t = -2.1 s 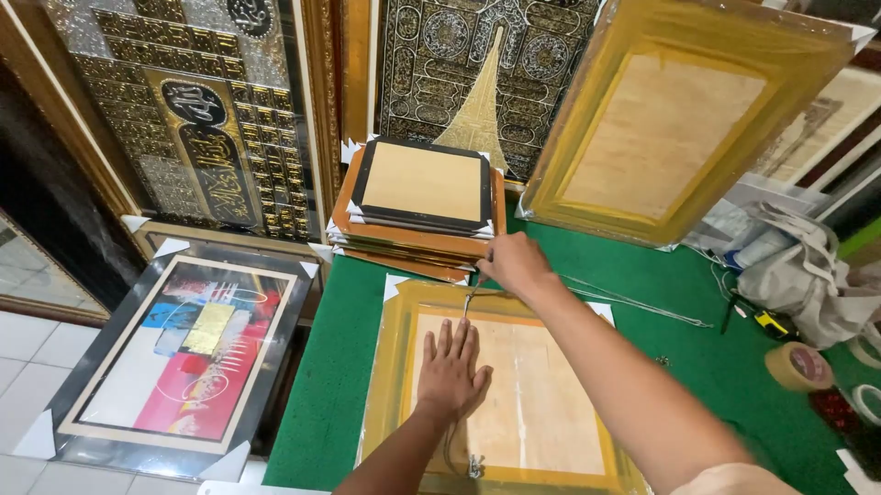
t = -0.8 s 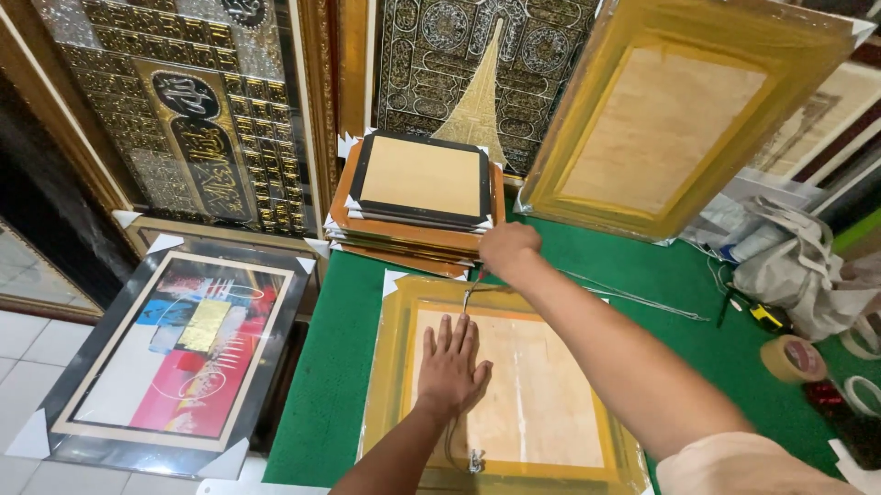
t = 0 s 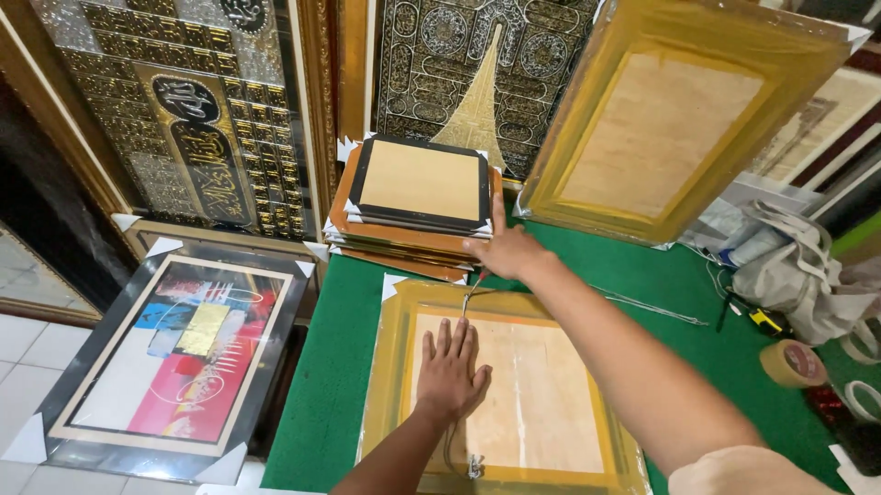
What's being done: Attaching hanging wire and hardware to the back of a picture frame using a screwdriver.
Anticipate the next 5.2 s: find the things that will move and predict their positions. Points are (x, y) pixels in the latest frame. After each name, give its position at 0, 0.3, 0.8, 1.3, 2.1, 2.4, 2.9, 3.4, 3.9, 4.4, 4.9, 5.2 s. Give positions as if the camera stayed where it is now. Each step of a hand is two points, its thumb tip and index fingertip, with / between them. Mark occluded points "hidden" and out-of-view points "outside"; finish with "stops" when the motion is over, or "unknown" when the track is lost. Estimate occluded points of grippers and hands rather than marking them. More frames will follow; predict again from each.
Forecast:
right hand: (462, 240)/(498, 193) (478, 280)/(484, 263) (480, 265)/(473, 275) (475, 284)/(490, 269) (454, 247)/(486, 259) (479, 278)/(489, 271) (440, 276)/(467, 205) (480, 273)/(471, 283) (457, 241)/(498, 263) (483, 268)/(474, 284) (485, 259)/(484, 268) (481, 268)/(471, 280)

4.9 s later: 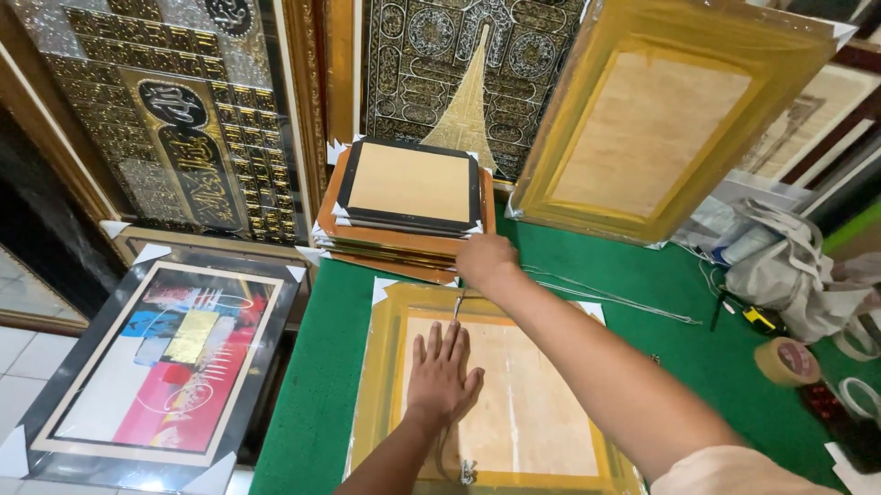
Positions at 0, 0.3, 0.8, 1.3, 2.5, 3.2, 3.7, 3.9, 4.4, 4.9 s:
right hand: (477, 262)/(476, 271) (473, 271)/(463, 282) (478, 277)/(485, 282) (439, 285)/(456, 207) (476, 260)/(479, 264) (476, 261)/(485, 268) (484, 277)/(446, 225) (439, 252)/(469, 203) (482, 276)/(480, 274) (441, 259)/(477, 212)

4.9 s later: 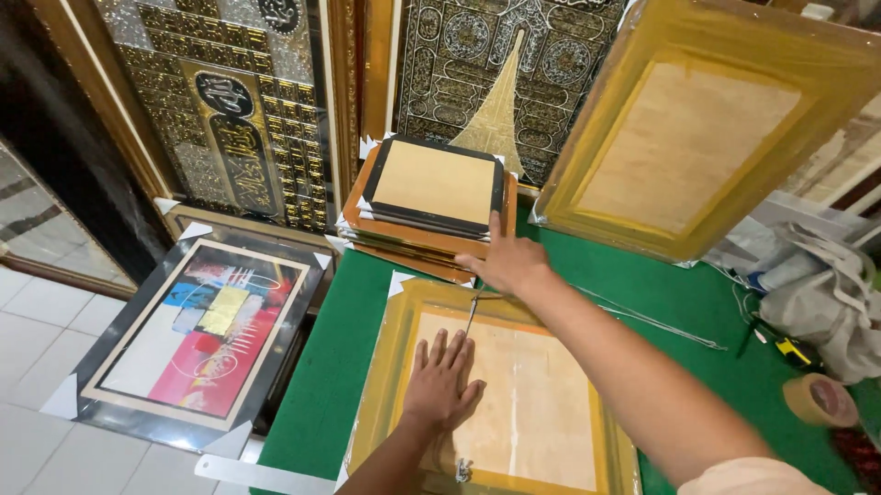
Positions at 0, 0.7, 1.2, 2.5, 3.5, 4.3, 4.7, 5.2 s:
right hand: (452, 257)/(493, 213) (473, 302)/(482, 214) (490, 287)/(495, 281) (462, 260)/(493, 212) (490, 250)/(513, 269) (475, 253)/(501, 291) (499, 273)/(483, 284) (492, 284)/(493, 272)

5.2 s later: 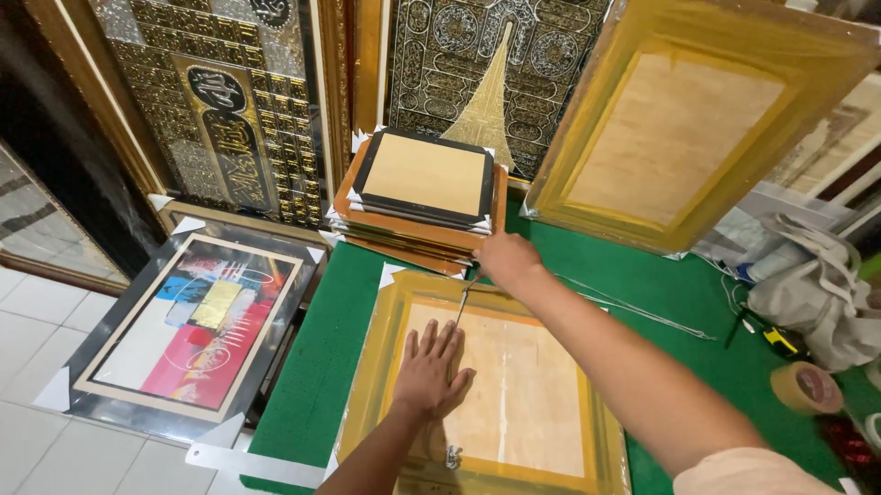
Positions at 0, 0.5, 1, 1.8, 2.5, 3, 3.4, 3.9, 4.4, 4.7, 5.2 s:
red-handled screwdriver: (478, 276) (477, 266) (479, 270) (510, 347) stops
hanging cord with metal hangers: (428, 435) (428, 435) (428, 435) (428, 435) (428, 435) (440, 380) (444, 405) (446, 409) (415, 408) (423, 379) (423, 379)
small metal screw: hidden hidden hidden (465, 288) (466, 278) (467, 315) (473, 325) (475, 325) hidden hidden hidden
left hand: (472, 368)/(460, 328) (472, 368)/(459, 328) (471, 368)/(459, 328) (473, 365)/(460, 326) (470, 362)/(459, 326) (470, 328)/(467, 315) (468, 328)/(470, 325) (469, 335)/(473, 335) (461, 345)/(449, 324) (521, 366)/(522, 347) (643, 478)/(642, 431)
right hand: (481, 274)/(483, 263) (462, 289)/(472, 202) (477, 272)/(485, 266) (519, 365)/(523, 350) (466, 276)/(472, 293) (467, 310)/(468, 321) (473, 325)/(474, 322) (477, 325)/(481, 314) (508, 338)/(509, 330) (599, 373)/(599, 367) (676, 408)/(681, 397)

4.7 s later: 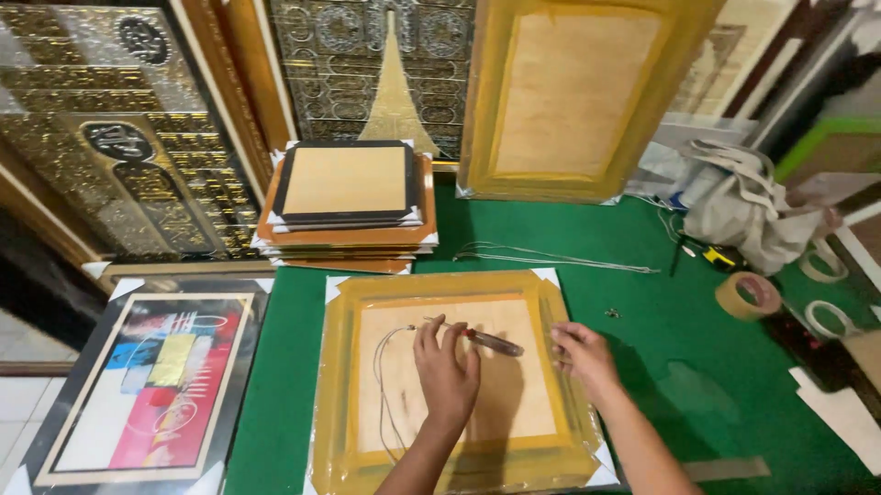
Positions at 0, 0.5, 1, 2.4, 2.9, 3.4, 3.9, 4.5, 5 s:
hanging cord with metal hangers: (381, 385) (381, 385) (381, 385) (386, 401) (385, 352) (427, 356) (421, 361) (428, 349) (417, 347)
left hand: (468, 347)/(465, 328) (608, 422)/(603, 378) (607, 403)/(601, 364) (415, 446)/(408, 441) (436, 383)/(434, 352) (426, 367)/(421, 314) (409, 361)/(403, 321) (404, 360)/(412, 334) (412, 359)/(416, 342)
right hand: (552, 333)/(552, 327) (633, 346)/(636, 335) (642, 351)/(646, 335) (437, 433)/(432, 425) (453, 380)/(451, 378) (439, 361)/(439, 359) (420, 357)/(418, 335) (424, 354)/(438, 334) (421, 353)/(440, 336)

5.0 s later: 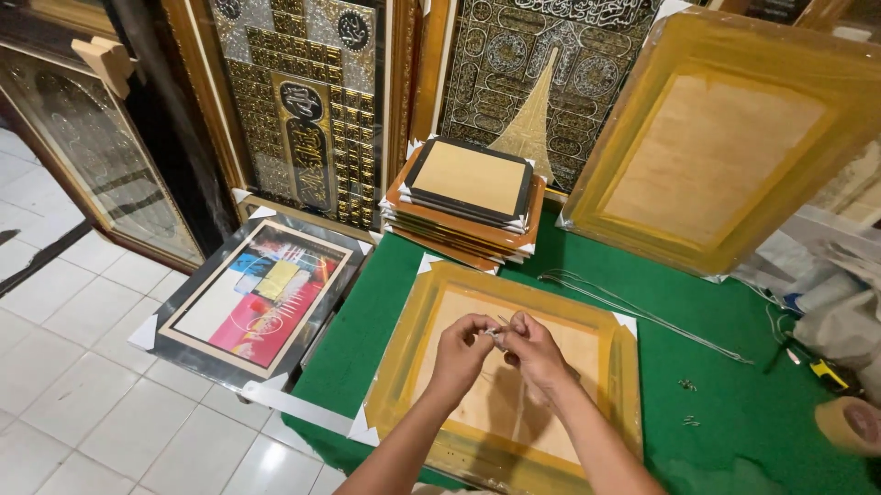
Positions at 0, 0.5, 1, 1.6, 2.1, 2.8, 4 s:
hanging cord with metal hangers: (493, 337) (498, 334) (499, 334) (505, 322) (501, 313) (491, 329) (492, 335)
left hand: (492, 339)/(500, 326) (484, 347)/(498, 315) (491, 332)/(496, 328) (498, 326)/(488, 313) (493, 318)/(483, 292) stops
right hand: (498, 341)/(519, 332) (504, 333)/(519, 326) (502, 337)/(492, 331) (509, 326)/(511, 320) (519, 314)/(512, 307) (513, 313)/(509, 312) (497, 313)/(506, 303)

